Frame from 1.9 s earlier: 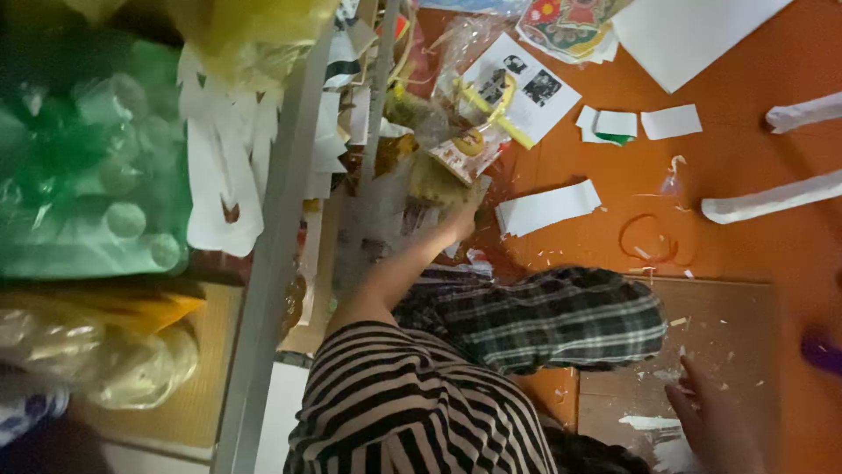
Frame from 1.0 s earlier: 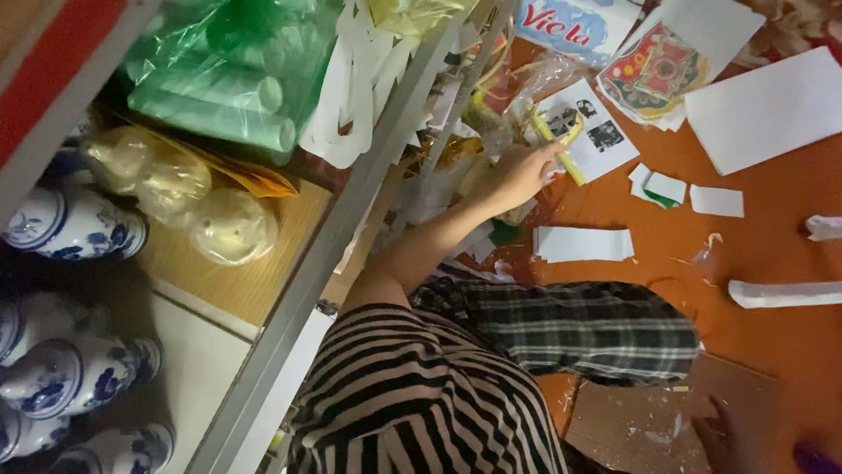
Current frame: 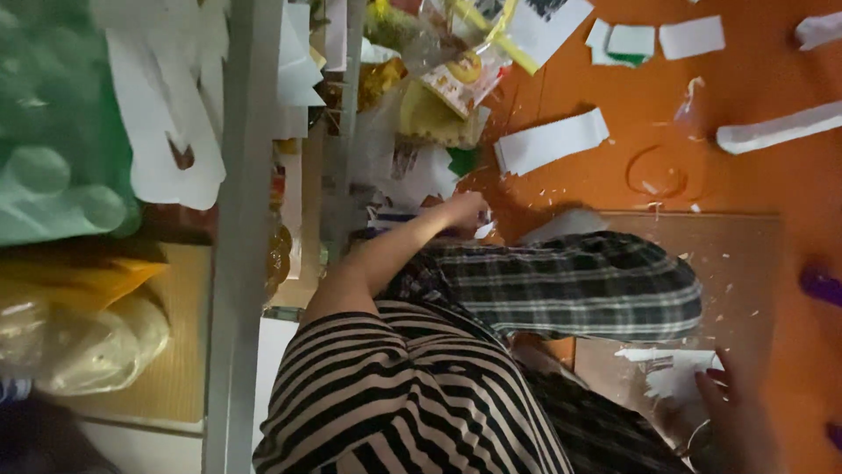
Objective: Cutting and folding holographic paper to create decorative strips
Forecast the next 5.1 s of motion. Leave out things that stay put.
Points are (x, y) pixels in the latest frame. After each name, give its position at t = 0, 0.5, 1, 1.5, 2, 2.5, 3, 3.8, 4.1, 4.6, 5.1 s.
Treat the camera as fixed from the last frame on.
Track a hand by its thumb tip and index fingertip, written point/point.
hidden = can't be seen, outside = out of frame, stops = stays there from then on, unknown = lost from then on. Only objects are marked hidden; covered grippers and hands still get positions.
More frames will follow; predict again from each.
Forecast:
large folded white paper sheet: (375, 142) (375, 142) (375, 142) (375, 142) (375, 142) (375, 142) (375, 142) (400, 106) (408, 98) (422, 146) (708, 134)
clear packet with yellow contents: (454, 87) (454, 87) (454, 87) (454, 87) (454, 87) (491, 103) (495, 96) stops
left hand: (485, 221)/(475, 226) (469, 216)/(469, 210) (430, 217)/(427, 214) (416, 204)/(415, 203) (419, 137)/(396, 131) (449, 150)/(454, 156) (370, 153)/(355, 145) (387, 145)/(391, 152) (402, 136)/(391, 145) (439, 118)/(433, 116) (723, 173)/(719, 175)
right hand: (702, 376)/(716, 351) (729, 374)/(685, 352) (592, 338)/(531, 353) (578, 316)/(580, 296) (619, 299)/(618, 295) (618, 295)/(618, 292) (616, 291)/(618, 287) (623, 290)/(624, 282) (624, 289)/(624, 284) (622, 302)/(624, 294) (657, 314)/(711, 281)

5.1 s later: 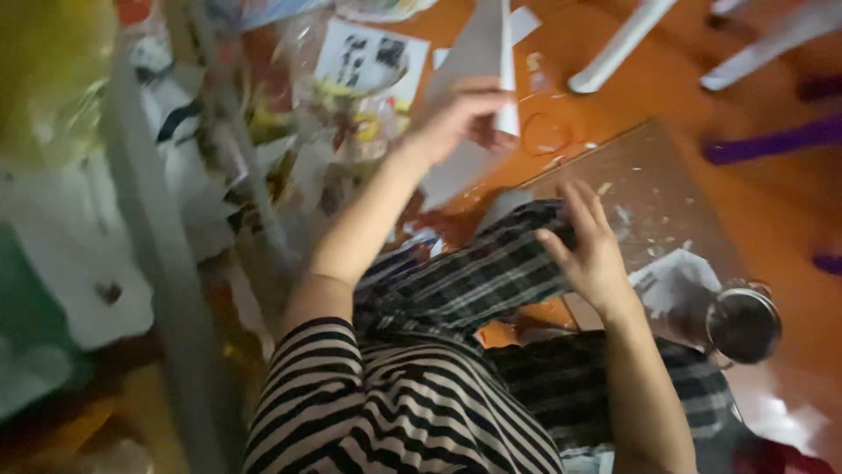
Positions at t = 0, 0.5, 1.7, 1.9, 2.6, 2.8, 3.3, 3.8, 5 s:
large folded white paper sheet: (476, 86) (830, 196) (821, 202) (778, 190) outside outside outside outside outside
red-handled scissors: hidden hidden (672, 406) (672, 406) (673, 400) (626, 389) (816, 460) (725, 376) (742, 395)
left hand: (511, 106)/(516, 108) (828, 142)/outside (722, 131)/(769, 103) (724, 117)/(738, 100) (749, 140)/(785, 89) (780, 148)/(829, 91) (755, 127)/(781, 73) (737, 166)/(763, 121) (747, 196)/(784, 157)
right hand: (544, 230)/(564, 184) (829, 255)/(829, 251) (666, 397)/(647, 360) (514, 380)/(504, 387) (639, 383)/(645, 389) (607, 375)/(618, 384) (734, 406)/(755, 403) (664, 352)/(680, 341) (684, 365)/(689, 364)

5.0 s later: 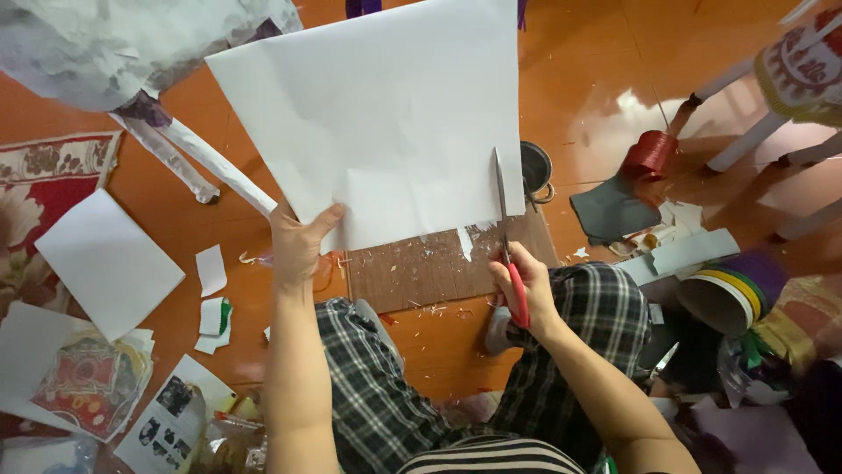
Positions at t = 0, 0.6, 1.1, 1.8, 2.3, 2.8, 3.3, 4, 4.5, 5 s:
large folded white paper sheet: (388, 125) (418, 148) (441, 176) (407, 242) (403, 292) (278, 279) (205, 470) outside outside hidden
red-handled scissors: (508, 248) (517, 244) (529, 234) (485, 257) (457, 285) (547, 283) (497, 269) hidden hidden (444, 330)
left hand: (351, 207)/(325, 182) (373, 219)/(357, 199) (393, 233)/(380, 222) (372, 285)/(360, 280) (386, 330)/(378, 316) (255, 311)/(250, 298) outside outside outside (270, 290)/(280, 283)
right hand: (491, 264)/(491, 259) (499, 259)/(494, 256) (512, 245)/(505, 232) (471, 259)/(468, 268) (444, 286)/(449, 297) (543, 285)/(543, 285) (499, 291)/(499, 278) (371, 376)/(370, 378) (396, 358)/(402, 365) (497, 307)/(499, 309)

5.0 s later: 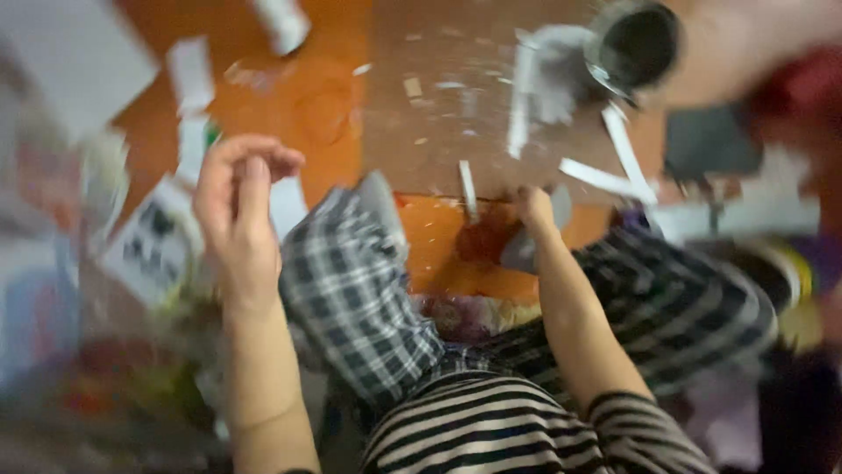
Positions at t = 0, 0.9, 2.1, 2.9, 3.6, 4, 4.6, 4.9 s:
narrow white paper strip: (621, 174) (608, 163) (481, 112) (536, 142) (567, 146) (560, 203) (553, 175) (525, 123)
left hand: (266, 171)/(279, 159) (402, 223)/(401, 194) (474, 120)/(473, 85) (506, 132)/(517, 124) (514, 124)/(536, 115) (535, 161)/(559, 139) (499, 167)/(515, 162) (477, 151)/(498, 150)
right hand: (517, 195)/(517, 196) (635, 182)/(643, 190) (490, 113)/(492, 96) (514, 128)/(519, 121) (521, 126)/(532, 122) (562, 117)/(567, 112) (607, 87)/(610, 82) (567, 89)/(576, 66)

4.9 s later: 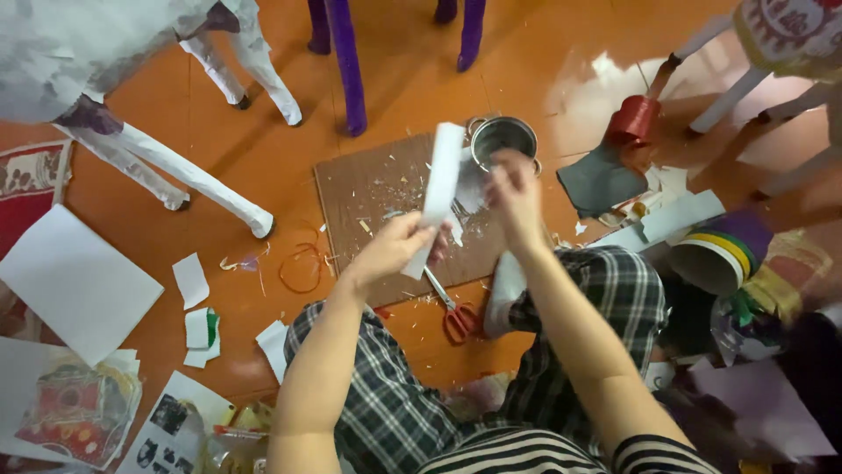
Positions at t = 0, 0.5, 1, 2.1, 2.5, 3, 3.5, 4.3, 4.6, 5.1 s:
red-handled scissors: (450, 308) (450, 308) (449, 308) (442, 256) (426, 270) (426, 264) (426, 277) (428, 278) (425, 269) (426, 267)
narrow white paper strip: (438, 198) (358, 193) (372, 204) (375, 178) (364, 181) (383, 185) (353, 164) (380, 204) (392, 219) (407, 243)
left hand: (432, 232)/(449, 229) (368, 200)/(385, 180) (374, 202)/(390, 179) (364, 161)/(380, 143) (357, 168)/(369, 150) (378, 169)/(394, 157) (350, 159)/(369, 147) (358, 165)/(377, 155) (359, 168)/(383, 162) (370, 168)/(398, 166)
right hand: (487, 179)/(488, 164) (467, 338)/(468, 334) (461, 332)/(464, 313) (445, 270)/(429, 256) (430, 286)/(424, 268) (426, 282)/(425, 263) (424, 294)/(428, 287) (419, 289)/(427, 290) (416, 286)/(422, 282) (419, 282)/(421, 274)

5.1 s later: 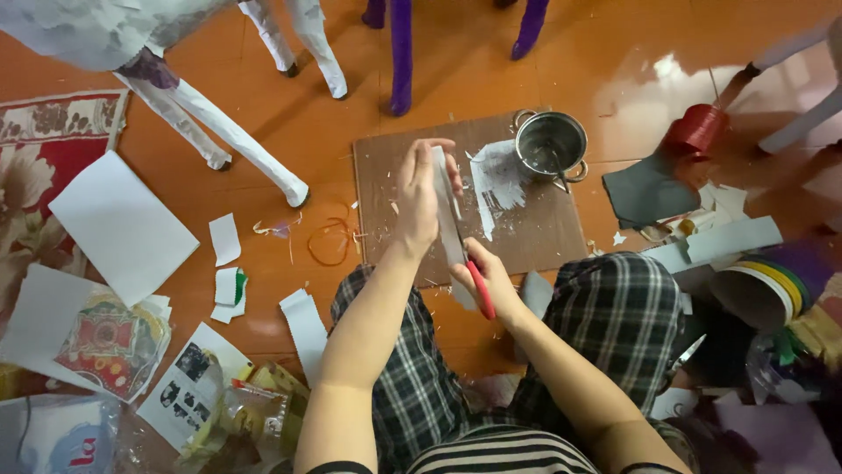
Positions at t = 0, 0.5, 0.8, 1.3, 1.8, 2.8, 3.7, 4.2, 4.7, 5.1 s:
red-handled scissors: (464, 250) (472, 251) (475, 246) (490, 239) (489, 234) (557, 213) (463, 260) stops
narrow white paper strip: (449, 224) (458, 224) (462, 219) (479, 235) (483, 233) (531, 187) (419, 167) (429, 173) (430, 158) (432, 174)
left hand: (422, 142)/(450, 143) (445, 146)/(448, 135) (459, 156)/(450, 162) (488, 181)/(480, 183) (502, 196)/(491, 191) (481, 228)/(489, 238) (401, 137)/(426, 140) (415, 143)/(437, 147) (406, 135)/(430, 142) (410, 133)/(432, 140)
right hand: (451, 265)/(455, 258) (456, 259)/(464, 261) (456, 256)/(463, 256) (470, 243)/(474, 245) (472, 239)/(475, 242) (532, 216)/(526, 209) (451, 278)/(453, 270) (448, 269)/(451, 261) (449, 273)/(461, 271) (450, 274)/(462, 275)

